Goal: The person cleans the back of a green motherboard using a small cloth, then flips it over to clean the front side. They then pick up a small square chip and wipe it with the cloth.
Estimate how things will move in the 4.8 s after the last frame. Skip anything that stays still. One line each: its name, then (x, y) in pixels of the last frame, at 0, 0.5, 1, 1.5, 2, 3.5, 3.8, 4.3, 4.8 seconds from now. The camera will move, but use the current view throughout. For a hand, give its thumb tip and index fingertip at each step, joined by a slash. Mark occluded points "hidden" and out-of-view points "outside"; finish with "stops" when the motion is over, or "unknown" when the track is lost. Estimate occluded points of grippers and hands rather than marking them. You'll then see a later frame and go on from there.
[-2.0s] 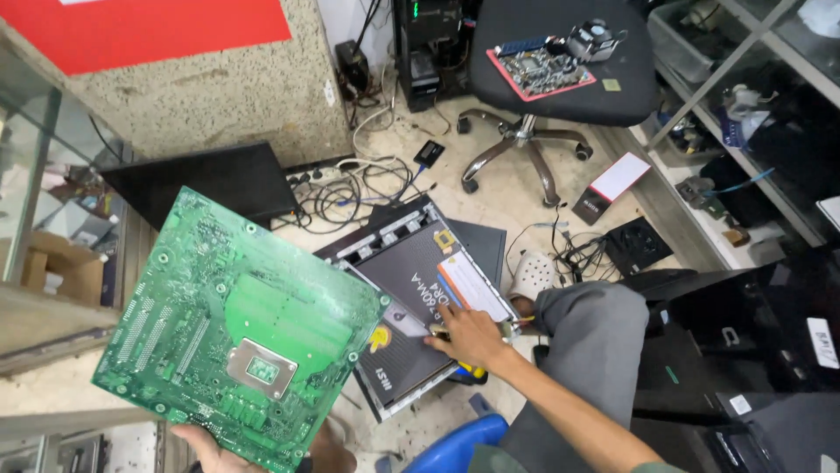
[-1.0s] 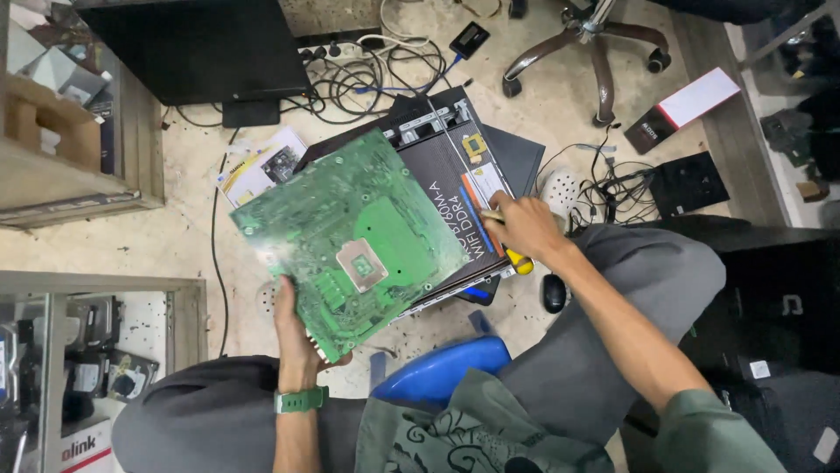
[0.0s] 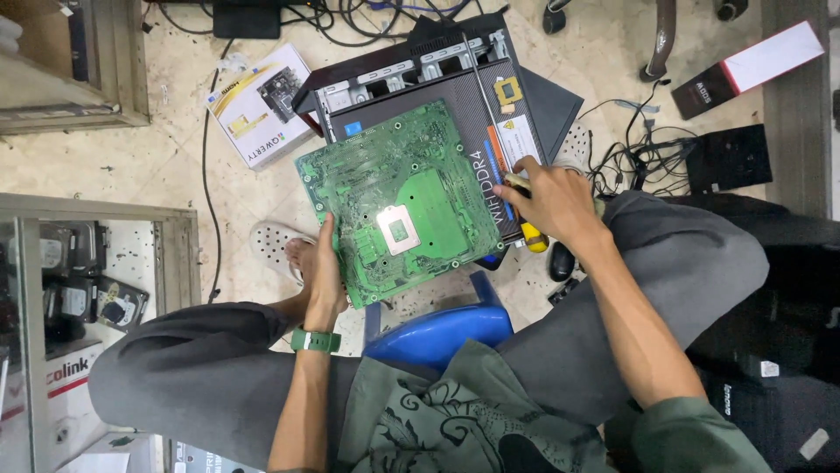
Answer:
green motherboard: (399, 201) (403, 212) (408, 212) (416, 213) (420, 212) (412, 202) stops
small wooden-handled brush: (522, 184) (533, 177) (523, 177) (526, 193) (534, 200) (475, 189) (456, 206) (483, 209) (494, 199)
left hand: (344, 195)/(323, 223) (332, 215)/(331, 232) (343, 210)/(333, 219) (363, 216)/(338, 223) (366, 220)/(345, 226) (397, 236)/(330, 207) stops
right hand: (501, 192)/(519, 176) (505, 190)/(527, 166) (510, 202)/(515, 169) (506, 214)/(520, 176) (521, 216)/(530, 191) (457, 200)/(473, 212) (435, 217)/(447, 233) (463, 208)/(463, 211) (474, 205)/(482, 223)

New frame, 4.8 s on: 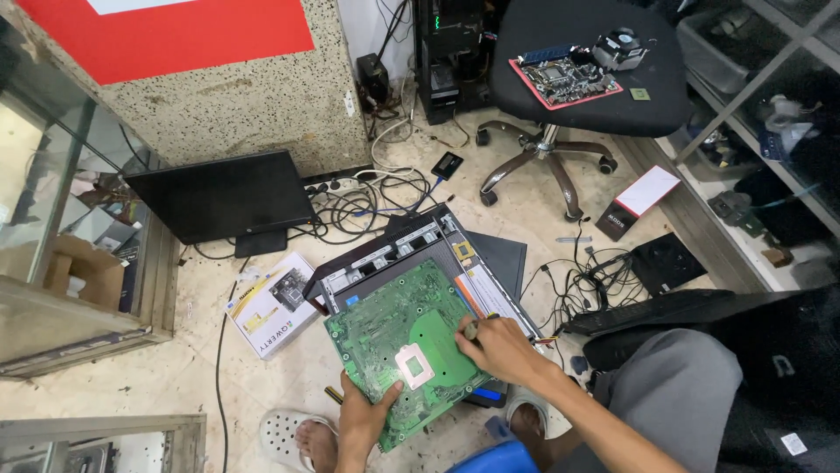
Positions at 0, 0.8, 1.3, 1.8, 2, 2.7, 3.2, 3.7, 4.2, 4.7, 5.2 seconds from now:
small wooden-handled brush: (471, 330) (469, 333) (468, 334) (468, 335) (468, 335) (467, 334) (467, 335) (466, 331) (457, 352) (455, 354) (463, 340)
right hand: (457, 337)/(468, 352) (454, 343)/(469, 352) (453, 344)/(468, 351) (453, 344)/(463, 348) (453, 344)/(467, 352) (453, 343)/(460, 346) (453, 344)/(458, 343) (456, 342)/(464, 351) (450, 358)/(449, 357) (446, 362)/(444, 355) (449, 352)/(465, 360)

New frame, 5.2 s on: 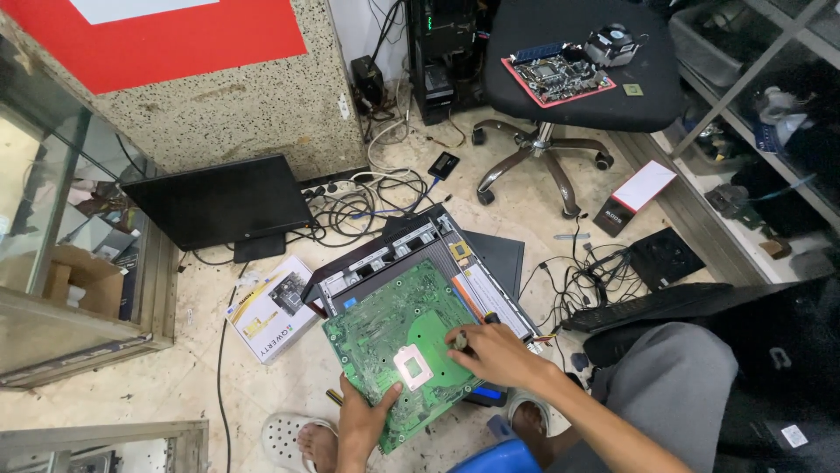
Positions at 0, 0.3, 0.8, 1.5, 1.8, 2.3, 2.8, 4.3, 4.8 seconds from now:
right hand: (447, 353)/(463, 360) (446, 354)/(456, 354) (446, 354)/(448, 347) (446, 354)/(452, 350) (446, 354)/(452, 351) (445, 355)/(447, 347) stops

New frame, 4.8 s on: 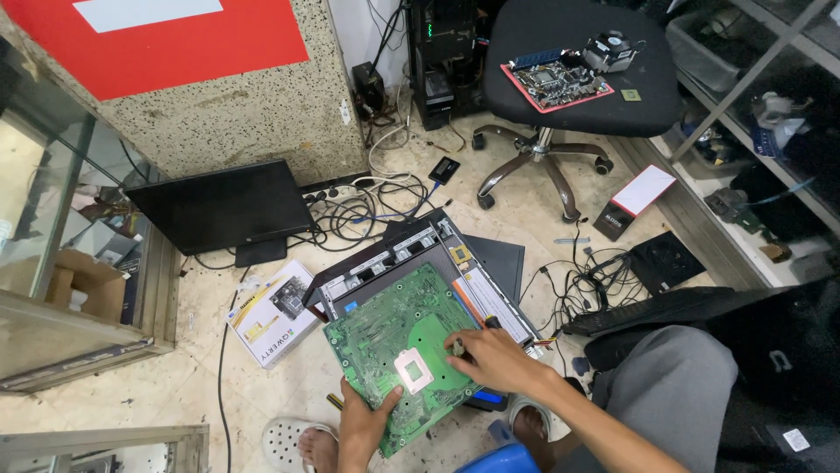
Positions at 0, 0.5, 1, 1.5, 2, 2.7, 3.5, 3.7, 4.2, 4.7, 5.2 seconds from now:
small wooden-handled brush: (458, 348) (458, 348) (459, 349) (480, 358) (487, 345) (392, 412) (388, 405) (388, 405) (396, 399) (399, 392) (400, 401)
left hand: (401, 386)/(338, 378) (401, 385)/(338, 378) (380, 378)/(320, 368) (462, 386)/(444, 403) (362, 417)/(352, 420) (351, 415)/(373, 439) (357, 419)/(367, 408) (360, 419)/(365, 408) (361, 422)/(361, 410) (368, 430)/(363, 412) (372, 422)/(373, 408)
right hand: (446, 358)/(446, 349) (445, 358)/(446, 349) (448, 357)/(447, 352) (459, 378)/(461, 357) (467, 354)/(467, 351) (385, 422)/(395, 430) (379, 419)/(391, 438) (382, 417)/(395, 435) (391, 412)/(406, 426) (393, 410)/(403, 426) (393, 416)/(410, 433)

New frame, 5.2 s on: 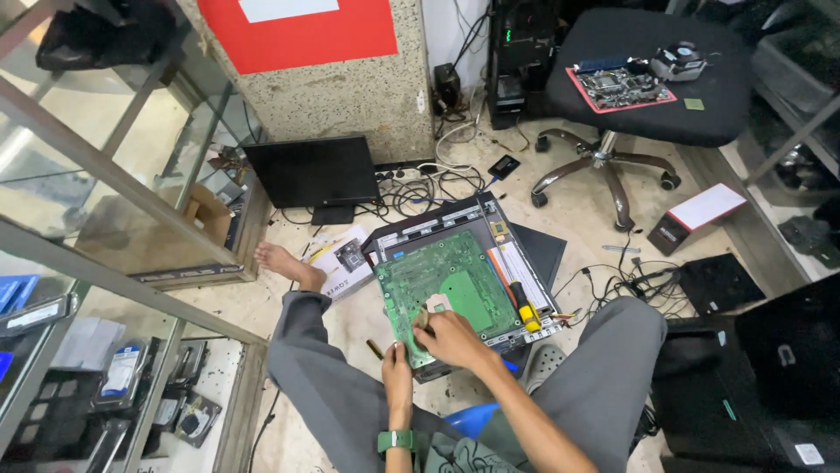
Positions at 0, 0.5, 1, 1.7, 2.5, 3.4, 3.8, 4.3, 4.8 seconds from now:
small wooden-handled brush: (423, 319) (418, 330) (413, 341) (387, 255) (512, 293) (505, 333) (502, 335) (501, 327) (490, 325)
right hand: (415, 329)/(426, 345) (409, 340)/(411, 346) (400, 349)/(410, 352) (381, 274)/(380, 270) (493, 302)/(495, 298) (486, 326)/(484, 318) (493, 331)/(496, 324) (486, 326)/(482, 311) (479, 321)/(472, 312)

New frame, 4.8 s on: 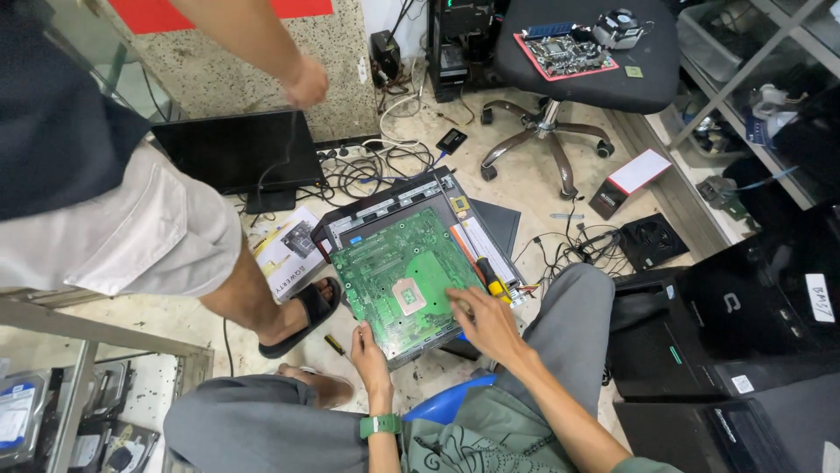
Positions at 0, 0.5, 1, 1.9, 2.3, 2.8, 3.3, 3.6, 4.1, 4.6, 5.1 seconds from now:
small wooden-handled brush: (466, 307) (404, 335) (385, 339) (387, 342) (389, 340) (391, 340) (397, 342) (406, 332) (416, 319) stops
left hand: (362, 324)/(366, 321) (340, 339)/(360, 330) (362, 333)/(373, 327) (362, 332)/(370, 328) (361, 334)/(363, 328) (361, 333)/(367, 331) (361, 334)/(362, 329) (361, 335)/(360, 329) (362, 325)/(361, 326) stops
right hand: (454, 305)/(445, 295) (394, 344)/(403, 354) (380, 342)/(383, 348) (381, 345)/(374, 344) (382, 346)/(380, 348) (384, 348)/(385, 355) (390, 349)/(390, 357) (400, 341)/(406, 353) (408, 329)/(414, 341) (398, 332)/(401, 342) (399, 332)/(414, 349)

